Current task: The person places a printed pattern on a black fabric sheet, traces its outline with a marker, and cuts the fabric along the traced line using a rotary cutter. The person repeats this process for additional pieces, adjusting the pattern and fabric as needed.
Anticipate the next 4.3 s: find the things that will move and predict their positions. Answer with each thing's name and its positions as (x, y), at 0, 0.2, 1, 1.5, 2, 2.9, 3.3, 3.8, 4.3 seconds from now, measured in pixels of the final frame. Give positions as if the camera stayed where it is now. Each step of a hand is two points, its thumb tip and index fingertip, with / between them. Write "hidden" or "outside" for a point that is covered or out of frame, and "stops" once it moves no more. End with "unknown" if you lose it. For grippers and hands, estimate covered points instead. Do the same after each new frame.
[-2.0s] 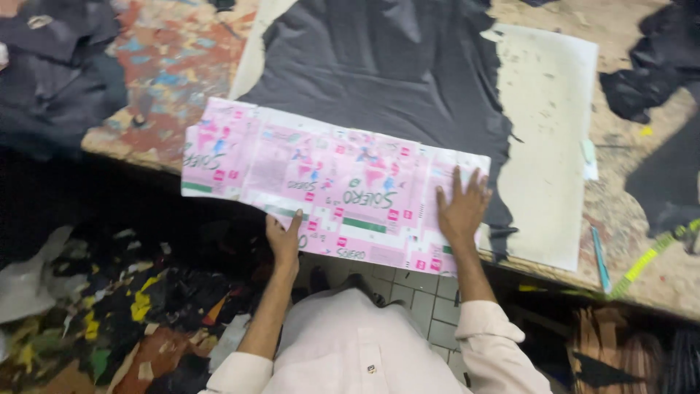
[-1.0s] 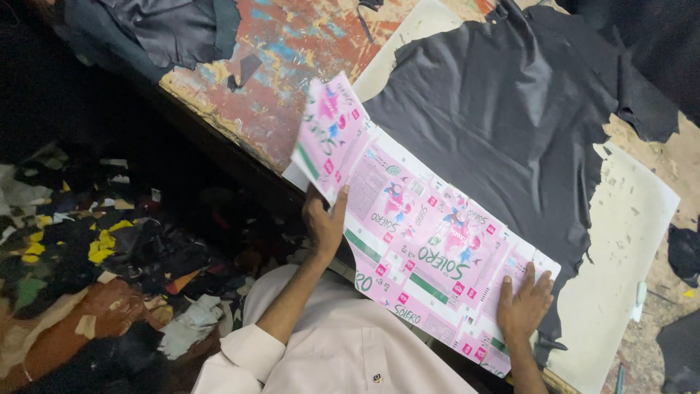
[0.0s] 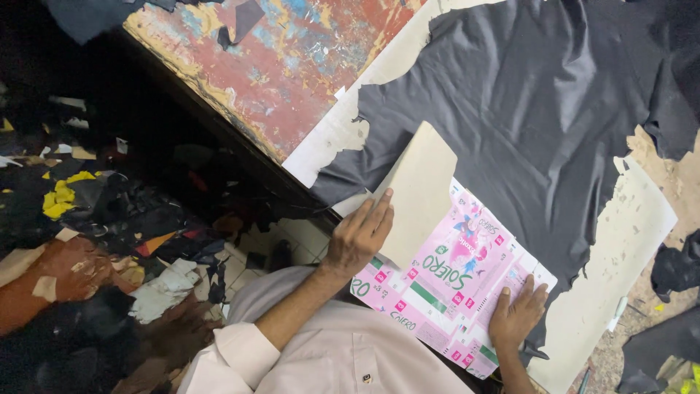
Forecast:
pink printed cardboard pattern: (440, 257) (443, 255) (443, 260) (441, 258) (444, 253) (439, 264) (437, 265) (437, 265) (441, 281)
left hand: (385, 216)/(387, 209) (388, 217)/(392, 210) (413, 247)/(404, 245) (403, 236)/(393, 237) (396, 220)/(390, 221) (341, 173)/(345, 148) (357, 159)/(351, 157) (342, 154)/(344, 145) (441, 194)/(449, 146)
right hand: (504, 289)/(532, 276) (508, 289)/(536, 276) (517, 291)/(546, 279) (514, 290)/(542, 278) (515, 290)/(544, 279) (509, 304)/(539, 293) (502, 309)/(534, 299) (498, 306)/(533, 300) (502, 315)/(536, 309)

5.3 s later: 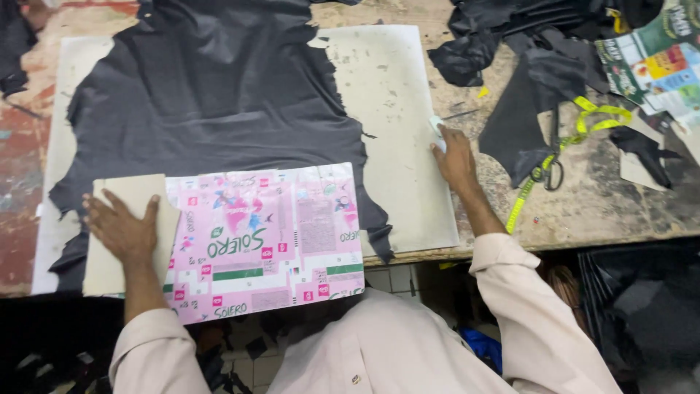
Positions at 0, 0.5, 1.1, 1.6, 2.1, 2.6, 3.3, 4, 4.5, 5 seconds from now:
pale green tailor's chalk: (436, 125) (402, 154) (348, 164) (369, 256) (356, 229) (351, 227) (346, 225) (340, 163) (366, 258) (376, 195)
left hand: (156, 199)/(100, 192) (166, 202)/(99, 194) (158, 205)/(88, 197) (156, 204)/(86, 196) (155, 206)/(95, 202) (155, 210)/(107, 199) (151, 209)/(105, 197) (156, 209)/(113, 198) (159, 209)/(117, 198) (170, 202)/(112, 194)
right hand: (434, 148)/(439, 128) (397, 161)/(398, 145) (342, 169)/(346, 157) (357, 264)/(361, 250) (347, 237)/(351, 222) (338, 237)/(341, 213) (340, 234)/(339, 207) (334, 168)/(338, 153) (357, 263)/(361, 247) (346, 271)/(352, 266)

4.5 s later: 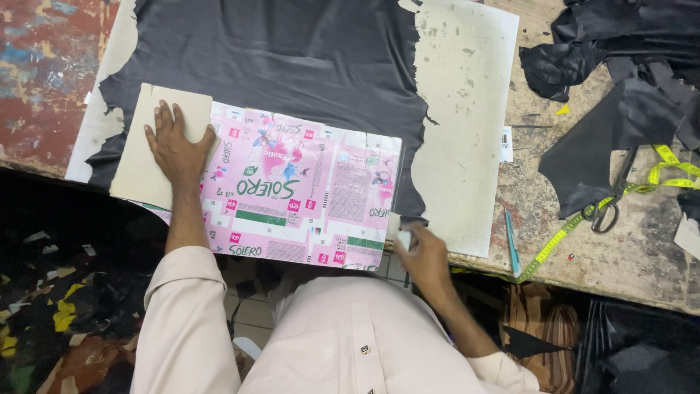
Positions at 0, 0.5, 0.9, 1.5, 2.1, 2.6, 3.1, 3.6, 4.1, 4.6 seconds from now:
pink printed cardboard pattern: (260, 181) (258, 172) (255, 168) (256, 167) (248, 177) (244, 182) (234, 165) (216, 153) (202, 147) (254, 165)
pale green tailor's chalk: (404, 239) (434, 174) stops
left hand: (211, 128)/(174, 105) (224, 124)/(171, 99) (221, 123)/(171, 96) (220, 128)/(175, 102) (210, 129)/(158, 104) (202, 130)/(152, 109) (145, 146)/(92, 129) (174, 161)/(142, 147) (171, 160)/(143, 150) (195, 168)/(165, 146)
right hand: (395, 240)/(403, 226) (380, 245)/(386, 241) (329, 243)/(327, 209) (330, 242)/(325, 208) (323, 187)/(338, 137) (236, 170)/(230, 126) (177, 148)/(160, 113) (106, 118)/(75, 82) (75, 137)/(35, 104) (267, 157)/(256, 141)

